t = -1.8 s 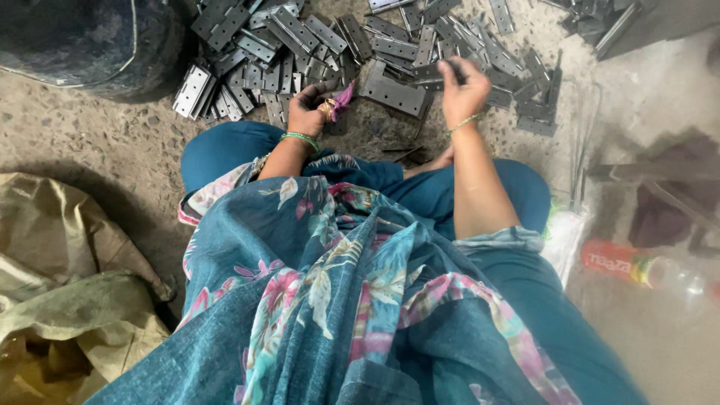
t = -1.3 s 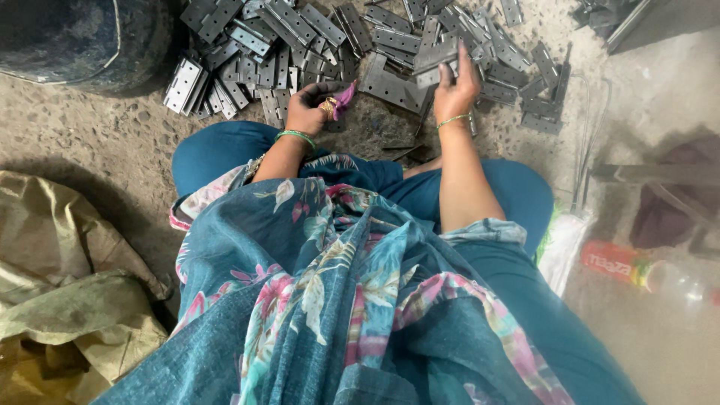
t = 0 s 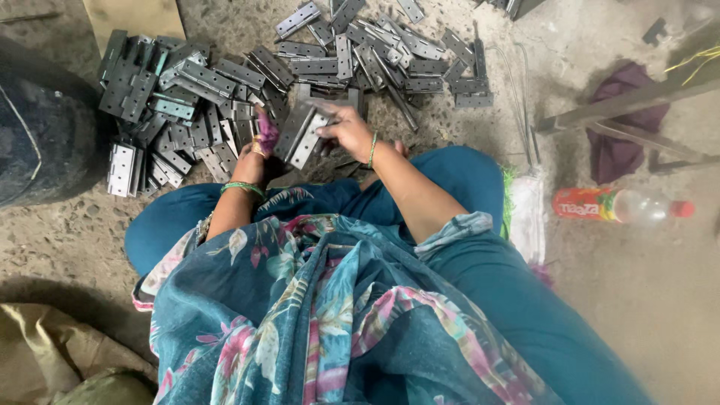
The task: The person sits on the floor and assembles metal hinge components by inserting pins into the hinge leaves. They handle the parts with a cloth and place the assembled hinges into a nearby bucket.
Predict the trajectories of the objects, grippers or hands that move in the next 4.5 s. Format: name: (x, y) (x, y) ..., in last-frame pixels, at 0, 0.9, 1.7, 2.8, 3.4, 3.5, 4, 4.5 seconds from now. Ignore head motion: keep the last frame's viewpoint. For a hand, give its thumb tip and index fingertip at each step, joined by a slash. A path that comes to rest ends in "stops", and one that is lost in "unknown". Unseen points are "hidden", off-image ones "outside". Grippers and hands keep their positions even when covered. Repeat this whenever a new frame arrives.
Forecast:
steel butt hinge: (303, 135) (272, 136) (272, 136) hidden hidden hidden hidden hidden
steel butt hinge: hidden hidden (423, 47) (322, 80) (287, 139) (291, 139) (295, 135) (306, 109)
left hand: (271, 145)/(271, 131) (257, 116)/(249, 102) (263, 104)/(256, 98) (257, 120)/(251, 101) (280, 120)/(259, 105) (279, 118)/(259, 105) (288, 131)/(281, 114) (290, 121)/(279, 112)
right hand: (316, 132)/(304, 103) (421, 83)/(424, 74) (414, 39)/(414, 36) (324, 86)/(327, 90) (293, 139)/(294, 132) (294, 132)/(294, 124) (319, 133)/(307, 124) (321, 128)/(330, 104)

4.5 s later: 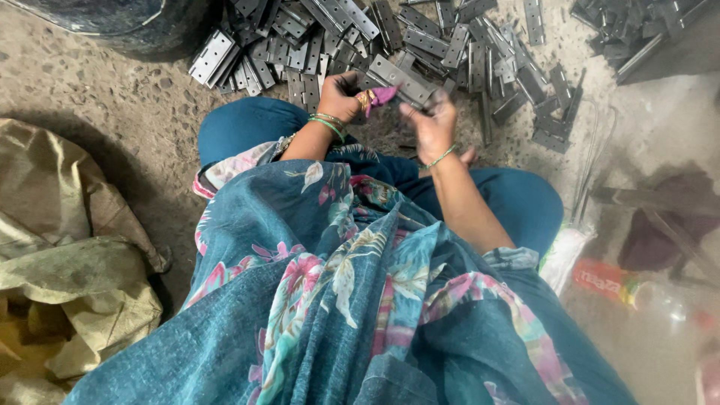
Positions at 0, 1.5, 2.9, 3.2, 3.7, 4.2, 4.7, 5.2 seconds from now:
steel butt hinge: (401, 82) (435, 66) (444, 35) (427, 71) (447, 42) (460, 27) (445, 40) (423, 58)
left hand: (382, 86)/(375, 73) (363, 86)/(361, 69) (366, 88)/(363, 74) stops
right hand: (405, 107)/(423, 88) (440, 88)/(443, 52) (451, 71)/(456, 49) (430, 91)/(434, 61) (459, 75)/(463, 49) (475, 66)/(484, 44) (461, 68)/(469, 42) (449, 86)/(438, 48)

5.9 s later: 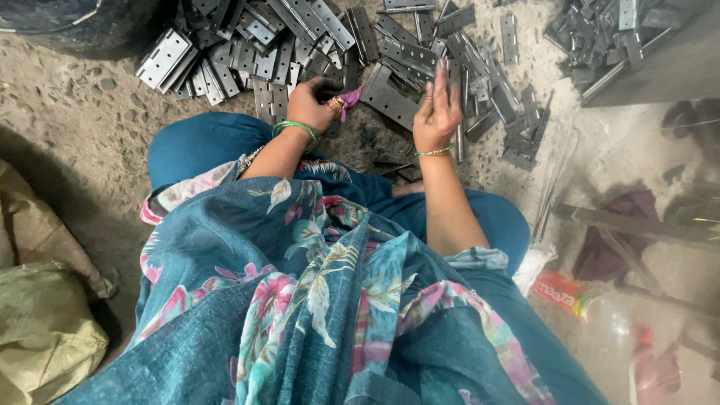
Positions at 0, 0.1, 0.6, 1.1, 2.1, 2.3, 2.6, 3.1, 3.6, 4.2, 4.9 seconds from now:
steel butt hinge: (420, 62) (390, 89) (424, 55) (394, 87) (332, 21) (238, 6) stops
steel butt hinge: hidden hidden hidden hidden hidden hidden hidden (457, 85) (453, 53) (378, 74) (352, 108)
left hand: (340, 100)/(339, 87) (340, 99)/(340, 85) (340, 100)/(339, 86) (342, 101)/(340, 86) (339, 114)/(338, 96) (333, 120)/(335, 100) (332, 122)/(334, 103) (327, 115)/(327, 99) (338, 105)/(335, 88) (336, 97)/(336, 82) (340, 91)/(335, 67)
right hand: (431, 91)/(438, 70) (411, 104)/(401, 70) (436, 80)/(449, 58) (410, 95)/(404, 68) (357, 23)/outside (354, 39)/(353, 20) (463, 85)/(469, 77) (448, 92)/(462, 82) (448, 62)/(448, 58) (389, 89)/(387, 83) (354, 112)/(354, 107)

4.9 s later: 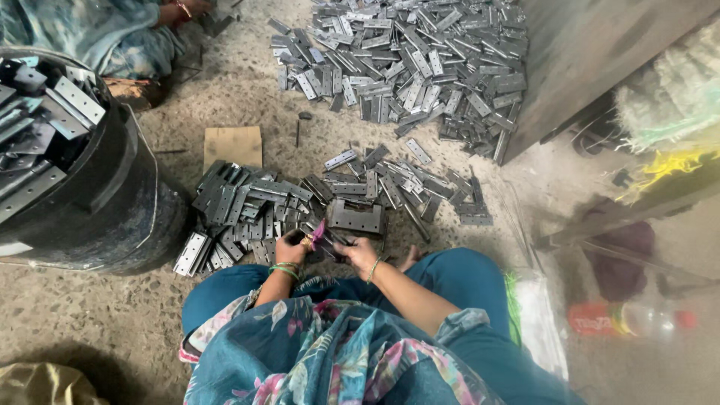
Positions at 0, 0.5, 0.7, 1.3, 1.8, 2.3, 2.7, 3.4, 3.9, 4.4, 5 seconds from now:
steel butt hinge: (330, 241) (336, 243) (335, 237) (364, 219) (359, 220) (357, 230) (285, 225) hidden hidden hidden hidden
steel butt hinge: hidden hidden hidden hidden hidden hidden hidden hidden (436, 192) (379, 202) (359, 229)
left hand: (316, 233)/(308, 219) (330, 239)/(327, 228) (338, 242)/(335, 229) (315, 229)/(309, 218) (312, 232)/(307, 218) (311, 242)/(313, 223) (272, 236)/(276, 235) (249, 231)/(249, 227) (256, 239)/(254, 229) (271, 233)/(269, 223) (296, 238)/(295, 221)
right hand: (332, 242)/(331, 239) (339, 247)/(337, 211) (355, 242)/(338, 230) (384, 223)/(360, 203) (374, 224)/(352, 204) (362, 227)/(358, 203) (356, 212)/(353, 201) (433, 208)/(439, 189) (426, 190)/(439, 181) (370, 192)/(369, 198) (359, 229)/(365, 226)

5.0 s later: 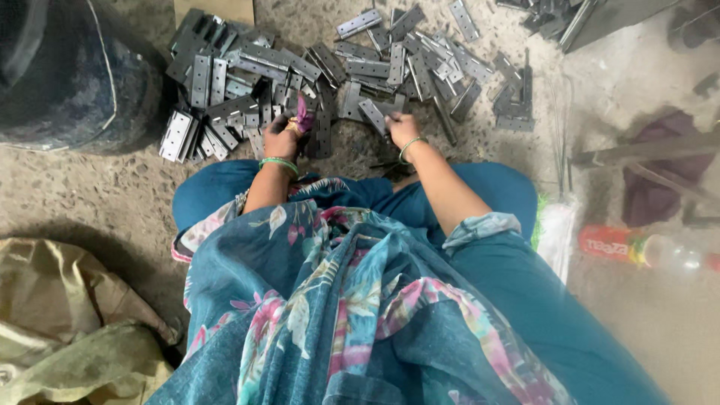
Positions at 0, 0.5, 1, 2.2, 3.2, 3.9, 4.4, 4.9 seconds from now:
steel butt hinge: (375, 116) (386, 90) (391, 108) (352, 116) (347, 120) (374, 104) (393, 75) (384, 74)
left hand: (301, 122)/(299, 99) (334, 136)/(330, 119) (335, 129)/(330, 117) (331, 114)/(326, 109) (342, 136)/(340, 117) (326, 119)/(318, 100) (327, 118)/(321, 102) (327, 122)/(322, 106)
right hand: (375, 116)/(383, 112) (389, 94)/(381, 104) (383, 104)/(377, 117) (354, 113)/(351, 108) (355, 143)/(356, 109) (386, 107)/(384, 78) (417, 83)/(407, 62) (406, 91)/(397, 68)

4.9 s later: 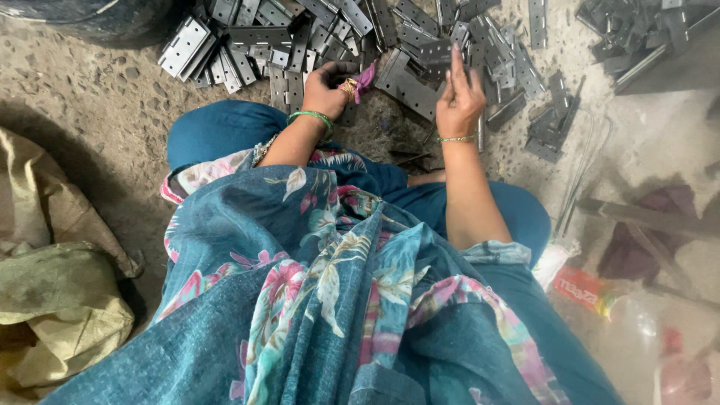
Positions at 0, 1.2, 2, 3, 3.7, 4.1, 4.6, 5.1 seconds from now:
steel butt hinge: (436, 54) (369, 103) (277, 22) hidden hidden hidden hidden hidden
steel hinge leaf with pin: hidden hidden (461, 72) (429, 85) (419, 88) (379, 100) (375, 106) (380, 98)
dark steel hinge leaf: hidden hidden hidden (311, 45) (319, 58) (339, 71) (338, 81) (347, 82)
left hand: (357, 86)/(357, 66) (358, 115)/(357, 92) (288, 35)/(277, 16) (331, 42)/(325, 24) (348, 52)/(340, 31) (362, 79)/(362, 58) (365, 87)/(361, 80) (367, 94)/(364, 75)
right hand: (452, 81)/(454, 53) (396, 109)/(380, 81) (456, 84)/(468, 77) (416, 86)/(416, 90) (404, 91)/(412, 98) (366, 107)/(369, 89) (378, 109)/(378, 102) (385, 106)/(386, 105)

